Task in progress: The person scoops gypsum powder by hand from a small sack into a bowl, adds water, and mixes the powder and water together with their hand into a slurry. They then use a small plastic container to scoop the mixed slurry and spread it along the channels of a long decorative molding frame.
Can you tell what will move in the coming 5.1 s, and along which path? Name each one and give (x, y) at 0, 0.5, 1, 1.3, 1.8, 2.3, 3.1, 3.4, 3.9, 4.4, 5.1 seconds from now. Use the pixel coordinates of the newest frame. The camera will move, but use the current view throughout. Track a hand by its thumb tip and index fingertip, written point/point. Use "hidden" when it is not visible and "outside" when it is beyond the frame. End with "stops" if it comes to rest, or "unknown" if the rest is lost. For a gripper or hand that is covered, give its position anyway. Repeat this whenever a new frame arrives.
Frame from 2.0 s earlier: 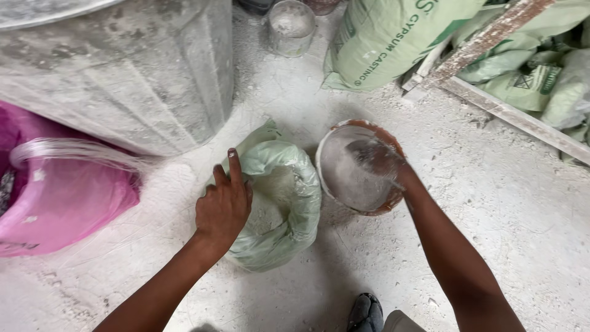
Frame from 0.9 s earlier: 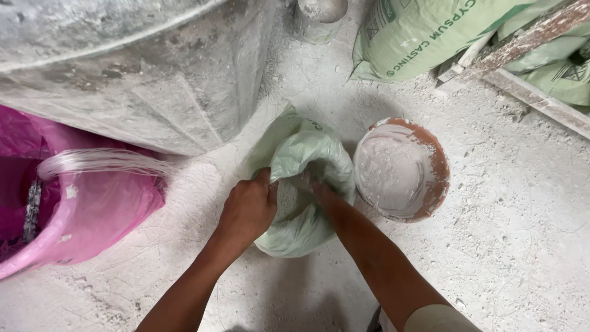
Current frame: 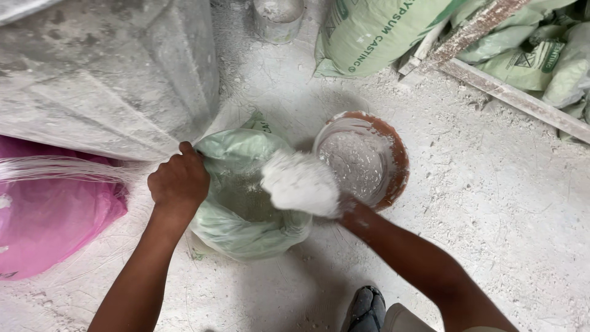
small green gypsum sack: (251, 189) (257, 190) (271, 193) (267, 196) (259, 198) (263, 197) (269, 199) (264, 198) (263, 199) (265, 198) (257, 194)
left hand: (197, 159)/(184, 157) (204, 158)/(190, 145) (236, 214)/(220, 167) (228, 223)/(219, 175) (222, 217)/(209, 169) (221, 206)/(201, 163) (242, 199)/(238, 162) (226, 200)/(211, 159) (223, 213)/(213, 172) (225, 210)/(213, 170) (292, 252)/(300, 241)
right hand: (284, 188)/(274, 175) (363, 146)/(357, 141) (251, 191)/(246, 183) (242, 210)/(242, 207) (237, 198)/(239, 184) (253, 208)/(248, 200) (351, 151)/(354, 152) (272, 194)/(270, 197) (241, 224)/(245, 217) (297, 177)/(287, 184) (337, 161)/(335, 160)

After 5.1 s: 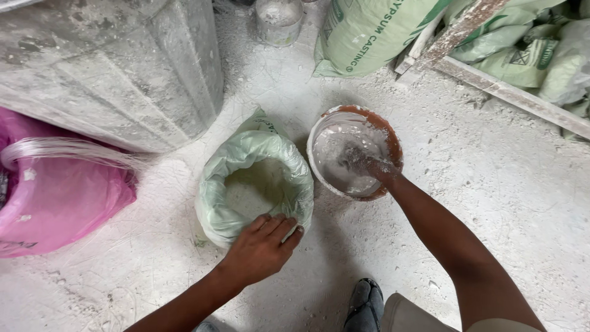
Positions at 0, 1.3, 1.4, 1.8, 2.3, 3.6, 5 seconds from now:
small green gypsum sack: (256, 184) (260, 186) (260, 185) (249, 178) (228, 169) (225, 154) (225, 154)
orange plaster-coated mixing bowl: (355, 153) (355, 153) (355, 153) (355, 153) (355, 153) (353, 152) outside
left hand: (286, 235)/(294, 225) (292, 283)/(310, 263) (294, 272)/(311, 254) (288, 248)/(302, 225) (257, 211)/(263, 186) (321, 152)/(316, 156) outside
right hand: (334, 155)/(333, 154) (321, 166)/(313, 159) (338, 143)/(334, 139) (347, 137)/(350, 134) (319, 119)/(315, 109) (374, 124)/(384, 127) outside

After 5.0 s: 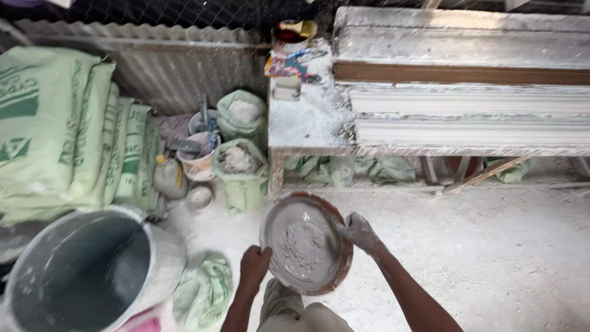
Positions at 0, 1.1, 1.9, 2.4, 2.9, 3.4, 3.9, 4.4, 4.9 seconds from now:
orange plaster-coated mixing bowl: (306, 243) (283, 131) (282, 121) stops
left hand: (269, 249)/(263, 258) (253, 126)/(251, 133) (266, 151)/(261, 156) (267, 135)/(249, 148) (267, 135)/(251, 148) (274, 133)/(255, 146) stops
right hand: (336, 225)/(348, 227) (314, 115)/(318, 118) (282, 125)/(270, 121) (293, 102)/(288, 99) (294, 109)/(290, 106) (280, 127)/(270, 123) (280, 111)/(280, 110) (286, 129)/(280, 133) (281, 104)/(287, 96)

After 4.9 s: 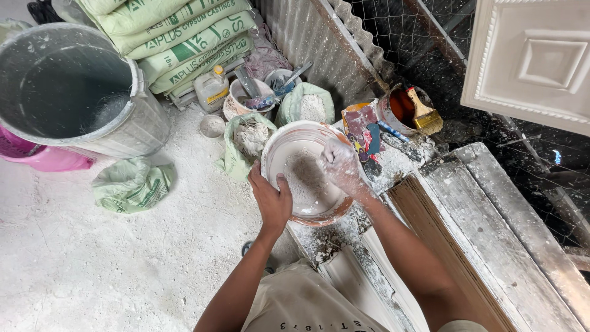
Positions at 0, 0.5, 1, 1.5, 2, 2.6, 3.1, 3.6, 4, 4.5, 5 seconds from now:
left hand: (280, 175)/(256, 162) (280, 176)/(257, 161) (279, 174)/(255, 160) (277, 174)/(255, 159) (278, 175)/(255, 161) (279, 176)/(256, 163) (274, 176)/(255, 164) (259, 176)/(247, 164) (233, 197)/(242, 203) (306, 236)/(304, 238) (356, 222)/(350, 232)
right hand: (321, 157)/(332, 159) (308, 161)/(310, 151) (305, 174)/(309, 163) (303, 163)/(305, 161) (311, 165)/(309, 161) (357, 182)/(356, 176) (360, 199)/(354, 196) (355, 195)/(350, 193) (352, 220)/(348, 217) (361, 236)/(356, 234) (402, 285)/(395, 283)

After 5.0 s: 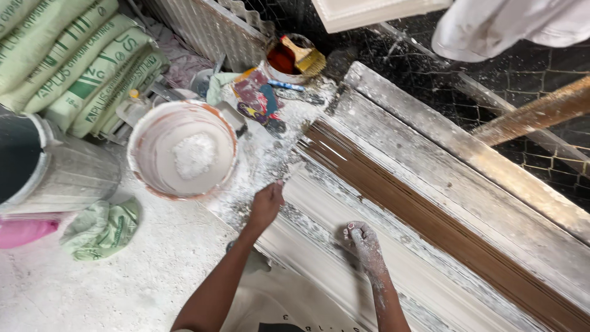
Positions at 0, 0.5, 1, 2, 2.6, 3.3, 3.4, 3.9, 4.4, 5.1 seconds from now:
left hand: (278, 183)/(281, 196) (276, 183)/(277, 182) (267, 157)/(256, 152) (192, 255)/(187, 246) (146, 183)/(144, 175) (167, 150)/(152, 145) (167, 151)/(153, 145) (166, 149)/(155, 143) (164, 149)/(155, 143) (160, 150)/(152, 144)
right hand: (351, 227)/(347, 227) (369, 233)/(364, 233) (356, 224)/(354, 224) (303, 202)/(299, 199) (247, 157)/(239, 150) (244, 175)/(240, 176) (240, 165)/(234, 166) (220, 139)/(229, 141) (239, 171)/(246, 166) (207, 149)/(219, 142)

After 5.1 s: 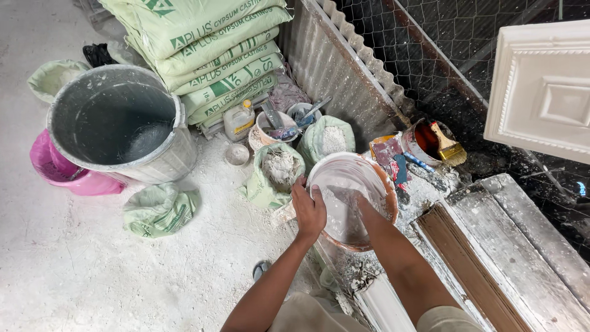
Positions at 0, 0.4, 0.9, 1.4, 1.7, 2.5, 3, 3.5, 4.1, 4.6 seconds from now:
right hand: (322, 188)/(330, 184) (322, 206)/(329, 199) (334, 216)/(337, 195) (334, 200)/(342, 192) (328, 190)/(332, 187) (342, 198)/(343, 195) (329, 200)/(331, 199) (326, 208)/(327, 203) (320, 201)/(318, 197) (346, 205)/(344, 205)

